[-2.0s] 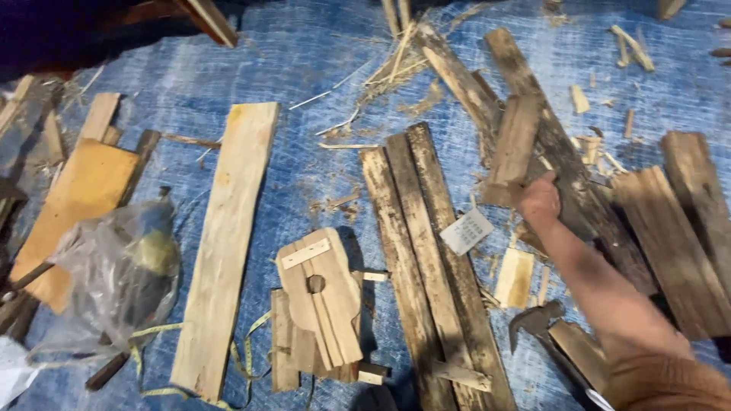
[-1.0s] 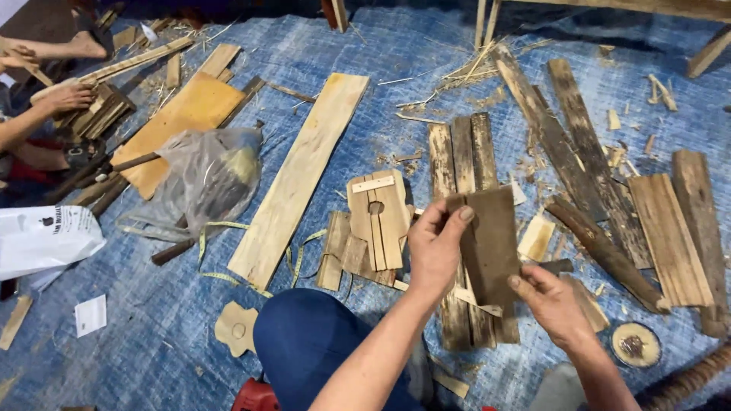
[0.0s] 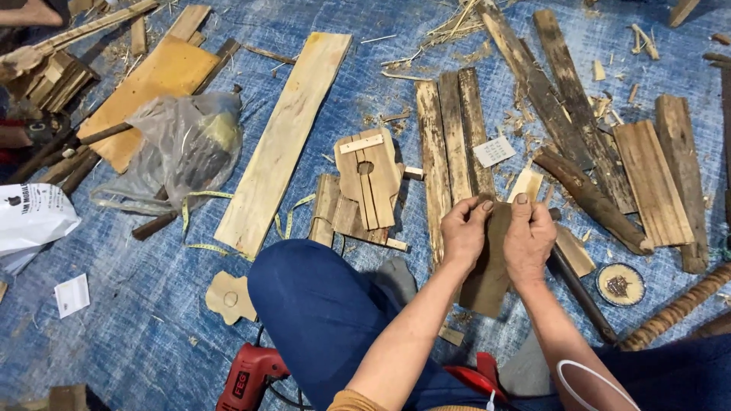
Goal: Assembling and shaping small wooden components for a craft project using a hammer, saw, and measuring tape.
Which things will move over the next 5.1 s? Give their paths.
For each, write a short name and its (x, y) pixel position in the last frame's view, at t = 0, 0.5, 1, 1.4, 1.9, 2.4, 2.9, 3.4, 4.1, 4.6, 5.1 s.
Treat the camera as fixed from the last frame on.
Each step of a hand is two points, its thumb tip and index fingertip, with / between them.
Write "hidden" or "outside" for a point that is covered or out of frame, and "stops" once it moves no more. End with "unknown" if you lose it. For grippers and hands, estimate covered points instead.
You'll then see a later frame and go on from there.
wide brown wooden slat: (489, 260) (485, 267) (549, 252) (565, 177) (535, 185) stops
thin wooden strip: hidden hidden (453, 238) (454, 236) (471, 226) (484, 250) (404, 182) (386, 229) (382, 230) stops
left hand: (487, 201)/(486, 200) (490, 208)/(489, 217) (438, 193)/(442, 198) (425, 203)/(427, 202) (447, 214)/(435, 214) (462, 252)/(458, 249) (371, 183)/(369, 186) (349, 240)/(350, 238) (356, 242)/(352, 240) (355, 242)/(351, 240) (356, 238)/(356, 230)
right hand: (524, 198)/(515, 225) (528, 202)/(521, 227) (600, 177)/(594, 207) (665, 141)/(682, 149) (495, 226)/(491, 232) (494, 240)/(500, 234) (443, 195)/(428, 179) (408, 223)/(412, 228) (407, 225)/(407, 230) (404, 226)/(406, 229) (400, 225)/(402, 229)

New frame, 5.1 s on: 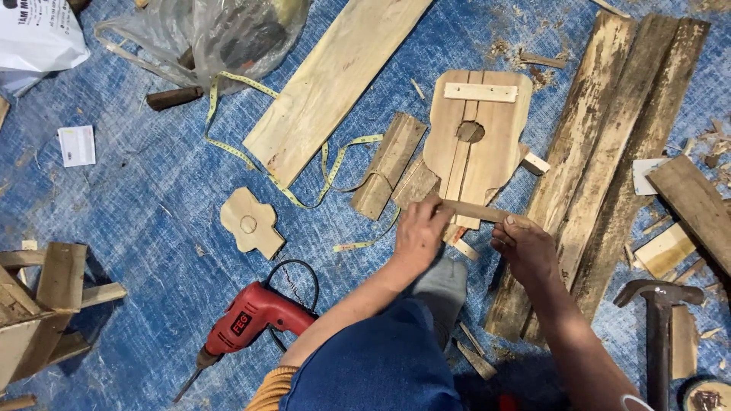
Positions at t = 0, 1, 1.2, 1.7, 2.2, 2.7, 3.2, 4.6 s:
thin wooden strip: (480, 212) (473, 209) (473, 209) (472, 208) (474, 207) (474, 207) (474, 207) (603, 244)
left hand: (448, 217)/(453, 209) (452, 227)/(456, 211) (454, 227)/(457, 213) (450, 224)/(456, 210) (449, 228)/(459, 213) (446, 229)/(456, 215) (415, 202)/(422, 193) (588, 250)/(576, 236)
right hand: (510, 217)/(508, 219) (490, 217)/(494, 204) (490, 215)/(497, 204) (482, 217)/(491, 211) (482, 213)/(492, 209) (482, 213)/(494, 211) (481, 213)/(492, 212) (599, 257)/(605, 236)

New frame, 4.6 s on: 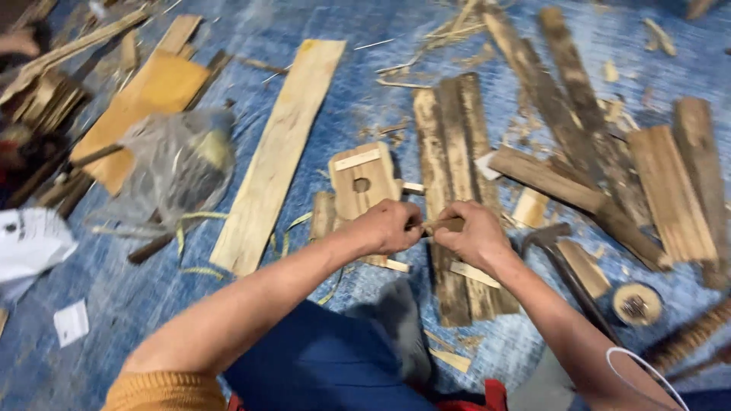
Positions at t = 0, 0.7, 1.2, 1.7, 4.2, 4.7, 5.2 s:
thin wooden strip: (434, 226) (467, 239) (466, 240) (473, 219) (420, 108) (359, 181) (340, 225)
hand saw: hidden outside outside outside hidden (532, 186) (551, 195)
left hand: (418, 231)/(417, 228) (452, 248)/(450, 246) (450, 249)/(450, 246) (445, 230)/(444, 225) (386, 137)/(382, 129) (344, 204)/(342, 196) (334, 245)/(335, 241)
right hand: (438, 235)/(440, 222) (467, 252)/(473, 240) (471, 252)/(476, 245) (546, 219)/(548, 215) (659, 189)/(665, 177) (552, 262)/(567, 231) (565, 253)/(571, 232)

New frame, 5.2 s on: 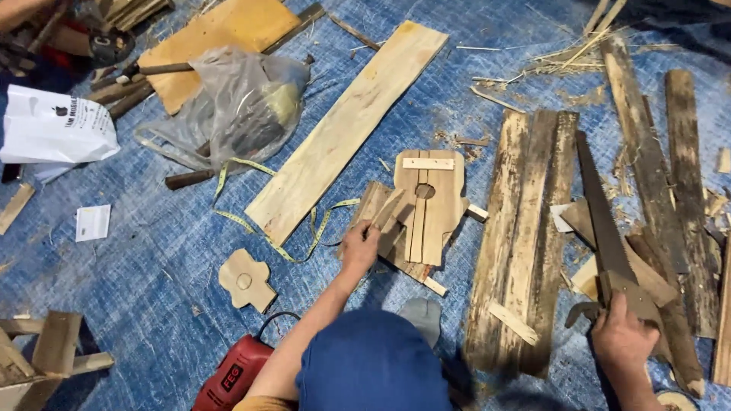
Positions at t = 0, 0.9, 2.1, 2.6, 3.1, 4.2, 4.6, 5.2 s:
thin wooden strip: (386, 211) (403, 233) (434, 236) (457, 240) (515, 234) (439, 212) (443, 200) (453, 200)
guitar-shaped wooden body with crossbar: (428, 203) (428, 203) (432, 192) (447, 192) (503, 190) (507, 196) stops
hand saw: (612, 251) (599, 250) (599, 250) (599, 250) (599, 250) (603, 252) (600, 263) (600, 255)
left hand: (375, 229)/(376, 226) (395, 245)/(399, 248) (421, 249)/(426, 252) (444, 252)/(448, 255) (495, 247)/(500, 246) (422, 227)/(422, 219) (427, 207)/(425, 201) (435, 209)/(433, 201)
right hand: (604, 313)/(619, 295) (435, 264)/(440, 265) (447, 255)/(455, 267) (464, 256)/(475, 265) (507, 256)/(517, 263) (591, 300)/(615, 295) (582, 322)/(617, 308) (570, 317)/(611, 297)

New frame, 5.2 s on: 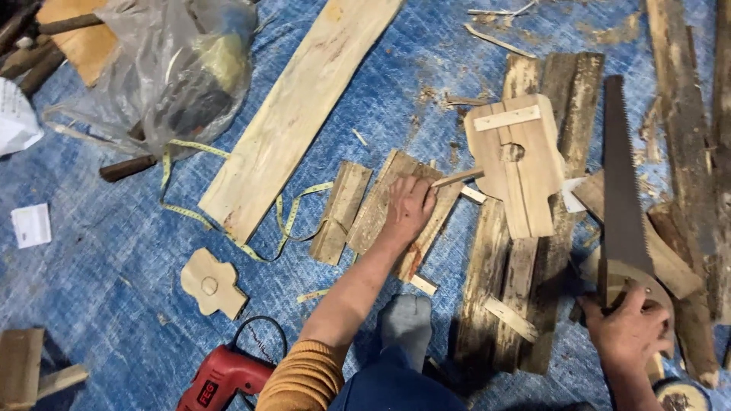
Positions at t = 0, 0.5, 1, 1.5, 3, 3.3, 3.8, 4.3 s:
hand saw: (626, 234) (636, 250) (633, 249) (637, 237) (448, 222) stops
right hand: (586, 305)/(635, 283) (674, 353)/(677, 340) (625, 333)/(635, 324) (623, 316)/(656, 303) (479, 303)/(492, 273) (482, 302)/(495, 273) stops

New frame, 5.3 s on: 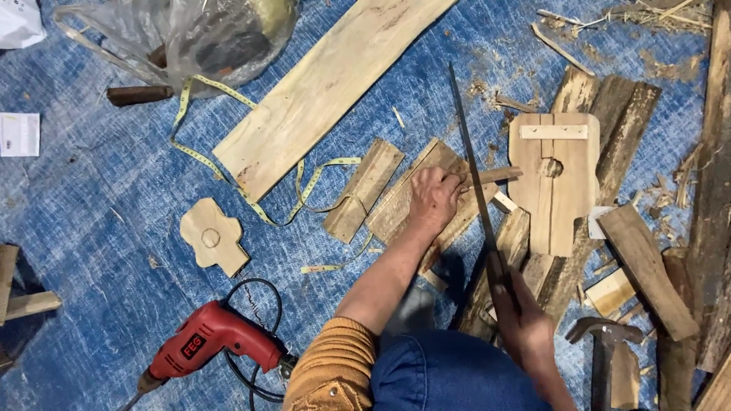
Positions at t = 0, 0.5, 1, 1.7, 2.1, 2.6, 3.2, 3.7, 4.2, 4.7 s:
hand saw: (484, 212) (481, 205) (483, 215) (480, 217) (479, 201) (481, 215) (482, 218) (482, 215) (474, 195) (477, 216)
right hand: (499, 295)/(513, 273) (498, 281)/(510, 256) (497, 290)/(507, 265) (495, 296)/(508, 273) (495, 282)/(505, 259) (495, 297)/(510, 277) (495, 297)/(510, 277) (494, 287)/(503, 266) (488, 272)/(498, 250) (492, 297)/(502, 273)

